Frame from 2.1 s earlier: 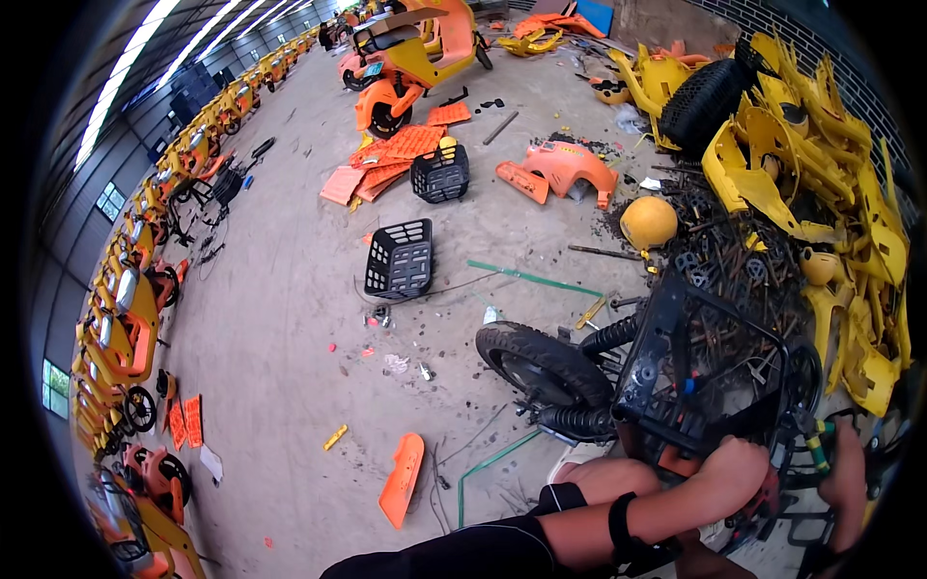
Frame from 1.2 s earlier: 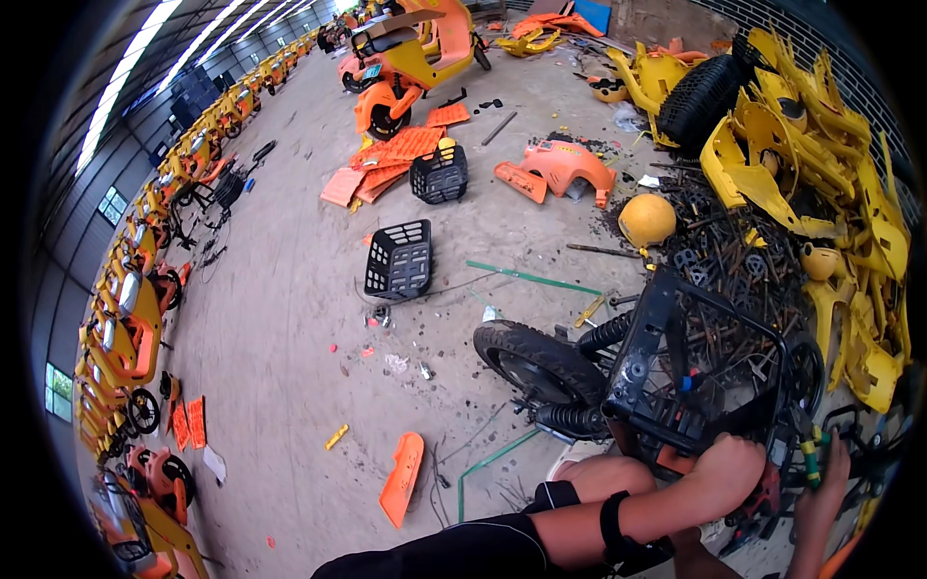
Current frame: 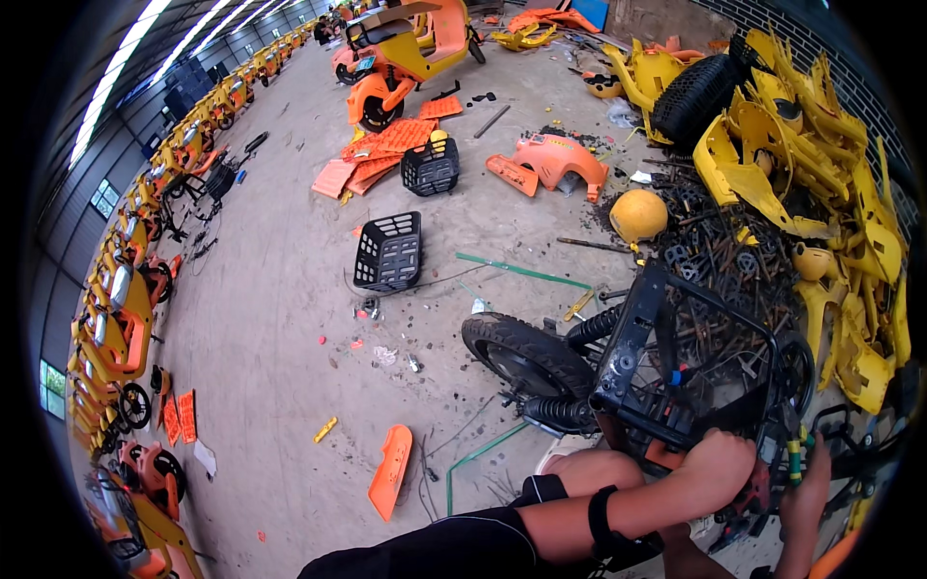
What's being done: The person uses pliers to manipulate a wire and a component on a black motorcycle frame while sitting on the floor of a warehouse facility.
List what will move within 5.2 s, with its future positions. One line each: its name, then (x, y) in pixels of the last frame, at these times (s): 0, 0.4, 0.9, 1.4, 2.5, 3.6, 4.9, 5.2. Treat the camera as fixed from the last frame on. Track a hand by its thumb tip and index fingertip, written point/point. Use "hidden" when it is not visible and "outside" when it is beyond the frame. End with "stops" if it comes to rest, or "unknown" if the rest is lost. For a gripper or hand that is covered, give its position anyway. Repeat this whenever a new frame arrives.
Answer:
green and yellow pliers: (795, 444) (794, 446) (784, 457) (781, 454) (790, 439) (801, 385) (800, 373) (795, 452)
right hand: (794, 475)/(820, 435) (784, 474)/(819, 442) (773, 487)/(810, 457) (764, 498)/(805, 466) (785, 463)/(814, 421) (819, 373)/(803, 334) (813, 335)/(795, 318) (791, 489)/(819, 443)

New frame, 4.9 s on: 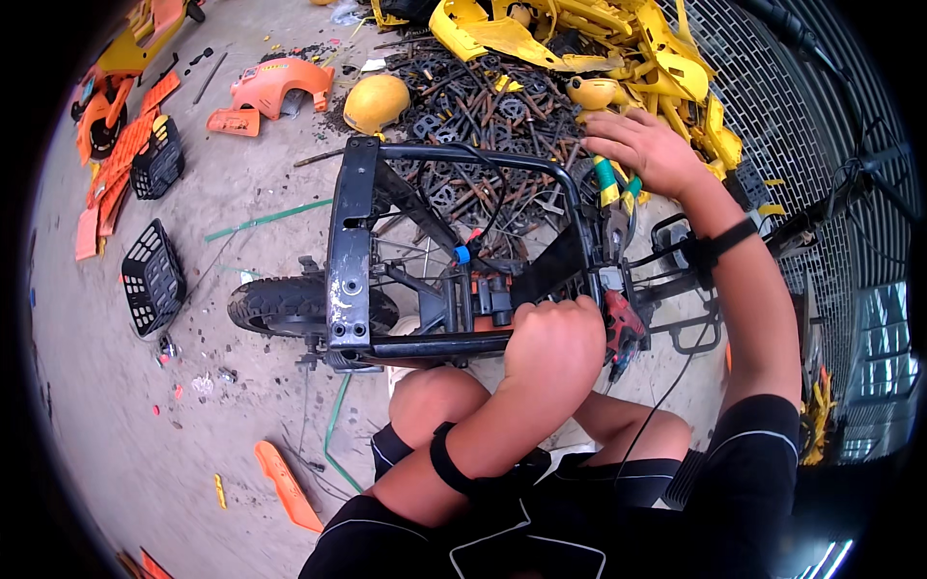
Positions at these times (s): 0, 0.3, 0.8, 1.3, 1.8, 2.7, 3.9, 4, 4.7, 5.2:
green and yellow pliers: (618, 198) (651, 281) (637, 222) (641, 229) (651, 256) (636, 295) (622, 291) (625, 288) (620, 302) (615, 320)
left hand: (575, 332)/(570, 330) (578, 332)/(568, 329) (579, 337)/(570, 334) (574, 331)/(564, 330) (575, 332)/(567, 328) (585, 333)/(571, 330) (577, 328)/(555, 323) (577, 328)/(557, 323) (562, 314)/(538, 322) (561, 308)/(541, 326)
right hand: (620, 154)/(588, 142) (668, 318)/(678, 264) (665, 197)/(642, 170) (678, 219)/(658, 182) (687, 277)/(681, 227) (659, 333)/(673, 291) (643, 346)/(667, 293) (646, 342)/(665, 286) (611, 317)/(597, 319) (621, 356)/(594, 333)

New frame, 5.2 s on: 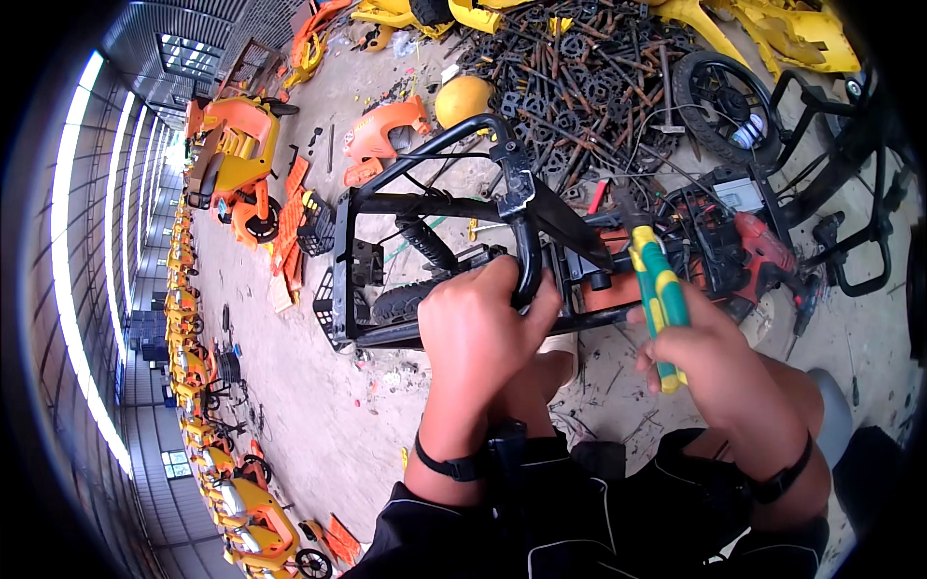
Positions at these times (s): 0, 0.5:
green and yellow pliers: (652, 275) (589, 248)
right hand: (651, 333)/(633, 297) (589, 325)/(612, 249)

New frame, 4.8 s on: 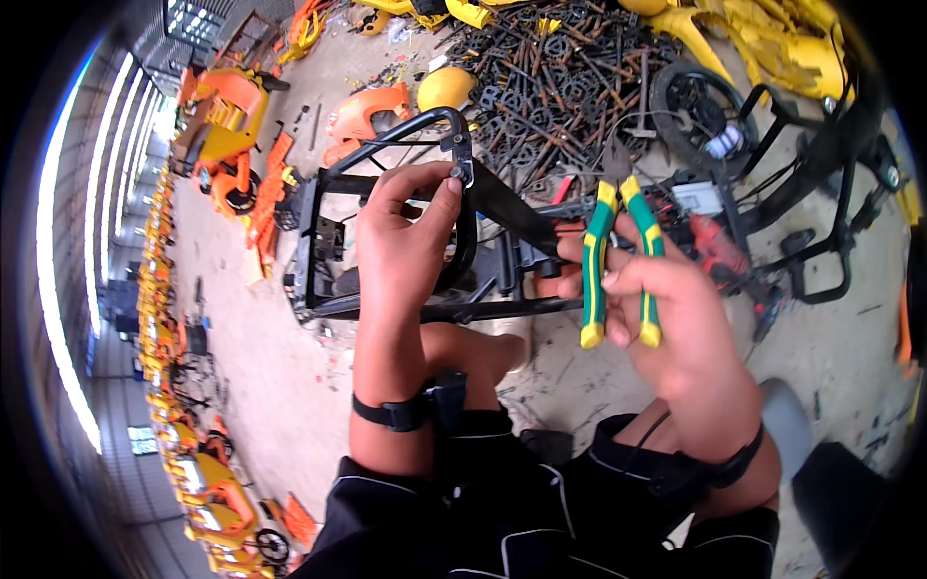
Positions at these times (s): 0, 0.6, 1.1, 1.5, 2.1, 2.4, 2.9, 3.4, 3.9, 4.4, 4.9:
green and yellow pliers: (620, 229) (627, 226) (575, 242) (573, 239) (557, 233) (552, 247) (533, 265) (528, 266) (503, 261) (474, 259) (517, 251)
left hand: (454, 187)/(448, 174) (463, 195)/(459, 176) (461, 203)/(459, 178) (455, 201)/(453, 175) (447, 201)/(450, 182) (444, 198)/(450, 182) (439, 198)/(447, 181) (442, 201)/(446, 185) stops
right hand: (616, 277)/(597, 221) (622, 330)/(620, 229) (588, 362)/(564, 244) (583, 357)/(568, 246) (566, 348)/(558, 236) (566, 366)/(549, 250) (551, 373)/(530, 274) (550, 372)/(520, 273) (529, 378)/(487, 267) (478, 348)/(445, 291) (563, 307)/(499, 285)

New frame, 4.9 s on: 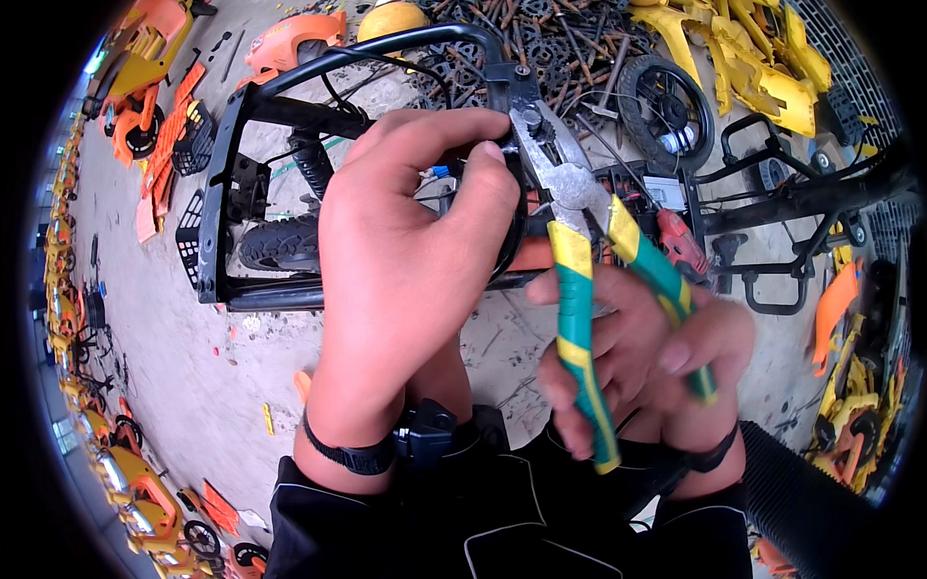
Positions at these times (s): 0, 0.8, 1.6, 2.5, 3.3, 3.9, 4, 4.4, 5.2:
green and yellow pliers: (598, 253) (584, 255) (573, 255) (564, 251) (613, 196) (602, 193) (603, 193) (603, 194) (595, 210)
left hand: (486, 161)/(491, 134) (465, 167)/(495, 124) (473, 177)/(505, 122) (494, 136)/(468, 155) (466, 148)/(458, 120) (491, 171)/(480, 99) (499, 173)/(490, 88) (500, 174)/(523, 86) (494, 160)/(513, 87)
right hand: (694, 351)/(534, 285) (673, 420)/(505, 295) (636, 420)/(465, 296) (599, 407)/(479, 306) (642, 272)/(652, 147) (648, 277)/(645, 155) (646, 276)/(644, 158) (640, 277)/(649, 163) (714, 241)/(660, 214)

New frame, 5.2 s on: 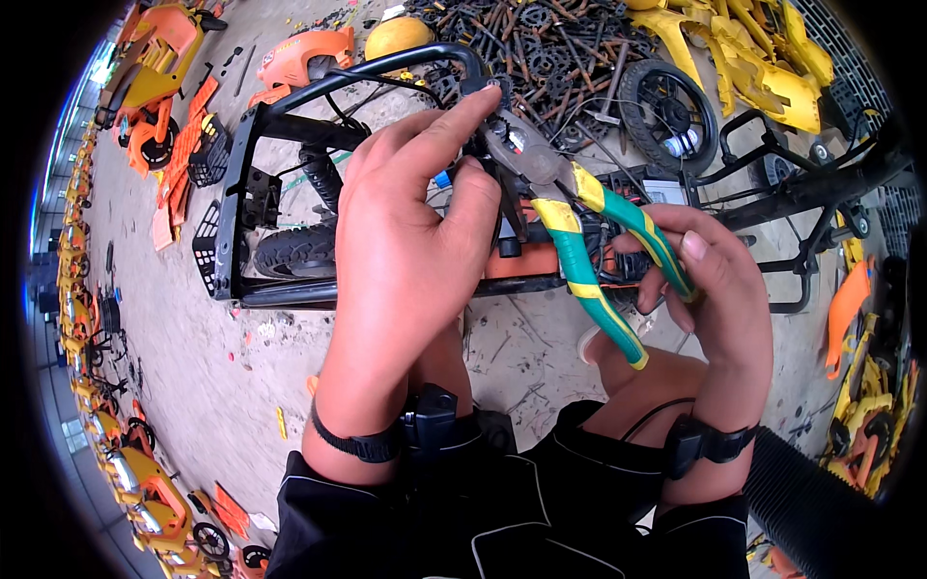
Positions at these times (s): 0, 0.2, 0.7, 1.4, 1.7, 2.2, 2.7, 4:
green and yellow pliers: (577, 210) (579, 219) (540, 246) (481, 251) (472, 253) (552, 239) (511, 253) (499, 251)
left hand: (472, 167)/(487, 100) (477, 169)/(493, 105) (451, 176)/(492, 104) (406, 146)/(426, 95) (386, 141)/(412, 100) (392, 156)/(418, 113) (414, 155)/(439, 109) (417, 141)/(444, 114)
right hand: (692, 233)/(644, 212) (729, 237)/(646, 220) (663, 272)/(459, 280) (466, 396)/(380, 300) (439, 392)/(358, 308) (634, 335)/(504, 364) (530, 378)/(415, 342) (511, 413)/(395, 322)

